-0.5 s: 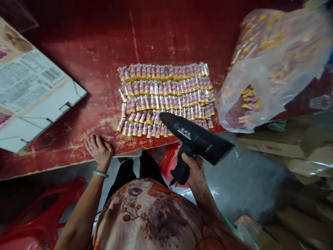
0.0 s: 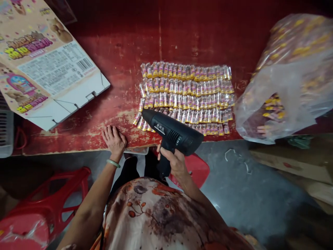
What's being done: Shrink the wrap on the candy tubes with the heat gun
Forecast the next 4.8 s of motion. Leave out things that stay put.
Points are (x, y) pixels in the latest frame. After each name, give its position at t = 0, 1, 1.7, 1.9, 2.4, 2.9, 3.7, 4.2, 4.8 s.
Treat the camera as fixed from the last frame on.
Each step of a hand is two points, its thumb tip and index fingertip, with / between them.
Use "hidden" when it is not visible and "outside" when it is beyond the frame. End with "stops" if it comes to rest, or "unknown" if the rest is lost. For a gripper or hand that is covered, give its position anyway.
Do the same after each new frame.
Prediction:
black heat gun: (173, 134) (158, 149) (225, 146) (248, 146) (287, 118) (295, 104) (258, 115) (203, 117) (179, 97)
right hand: (161, 148)/(160, 151) (146, 165)/(147, 165) unknown

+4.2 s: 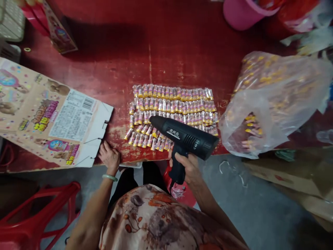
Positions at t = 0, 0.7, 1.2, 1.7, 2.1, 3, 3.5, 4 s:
black heat gun: (184, 138) (163, 120) (217, 107) (252, 106) (244, 111) (251, 79) (239, 77) (209, 78)
right hand: (174, 153)/(172, 156) (150, 135)/(151, 138) (198, 118)/(199, 123) (236, 113)/(231, 118) (228, 119)/(223, 123) (233, 88)/(232, 94) (224, 88)/(225, 92) (202, 88)/(201, 94)

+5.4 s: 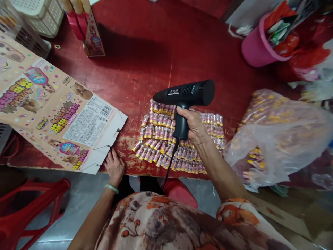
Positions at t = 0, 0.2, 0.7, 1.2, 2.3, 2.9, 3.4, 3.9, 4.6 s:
black heat gun: (184, 96) (205, 99) (278, 123) (269, 124) (215, 162) (249, 169) (263, 152) (251, 143) (197, 135)
right hand: (176, 107)/(176, 114) (194, 107)/(194, 114) (257, 125)/(257, 131) (256, 126)/(252, 132) (206, 174)/(200, 172) (235, 175)/(229, 173) (246, 156)/(241, 158) (233, 150)/(227, 152) (192, 149)/(186, 150)

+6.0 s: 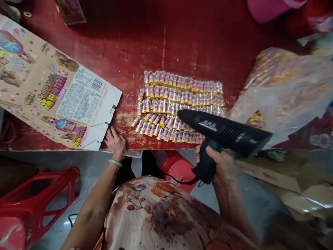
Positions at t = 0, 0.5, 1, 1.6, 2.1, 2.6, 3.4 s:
black heat gun: (221, 133) (220, 161) (258, 158) (250, 142) (240, 134) (279, 118) hidden
right hand: (202, 147)/(200, 146) (201, 171)/(199, 172) (234, 162)/(231, 162) (240, 151)/(232, 150) (234, 143)/(228, 146) (263, 125)/(257, 130) unknown

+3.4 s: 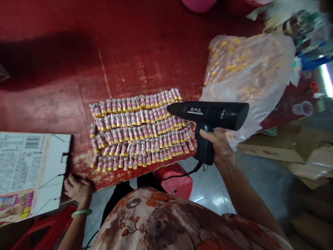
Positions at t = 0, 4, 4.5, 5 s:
black heat gun: hidden hidden (148, 177) (157, 120)
stack of flat printed cartons: (29, 174) hidden outside outside

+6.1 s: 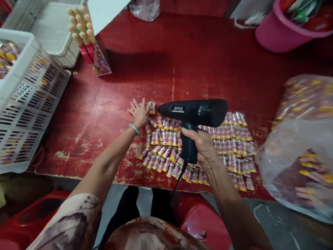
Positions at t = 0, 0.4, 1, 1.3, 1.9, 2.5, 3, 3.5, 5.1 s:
black heat gun: (193, 114) (173, 122) (174, 132) (163, 128) (181, 119) (193, 122) (156, 121) (151, 118) (146, 121)
pink and yellow candy tube: hidden (133, 106) (132, 108) (132, 108) (128, 108) (126, 110) (126, 110) (111, 112) (107, 110)
pink and yellow candy tube: hidden (137, 110) (137, 110) (137, 110) (132, 109) (131, 110) (131, 110) (115, 115) (109, 114)
pink and yellow candy tube: hidden (141, 111) (141, 111) (141, 111) (137, 111) (134, 111) (119, 115) (118, 118) (110, 117)
pink and yellow candy tube: hidden hidden (148, 109) (148, 109) (148, 109) (148, 109) (132, 116) (121, 117) (121, 117)
left hand: (149, 104)/(143, 99) (130, 113)/(129, 105) (109, 133)/(108, 127) (124, 118)/(127, 112) (135, 109)/(136, 107) (148, 113)/(150, 107) (133, 118)/(132, 110) (114, 121)/(113, 112) (121, 115)/(120, 112)
right hand: (181, 129)/(181, 135) (165, 139)/(168, 141) (155, 144)/(163, 147) (152, 143)/(157, 144) (165, 132)/(167, 137) (173, 135)/(176, 138) (144, 137)/(149, 138) (137, 132)/(144, 136) (138, 138)/(142, 142)

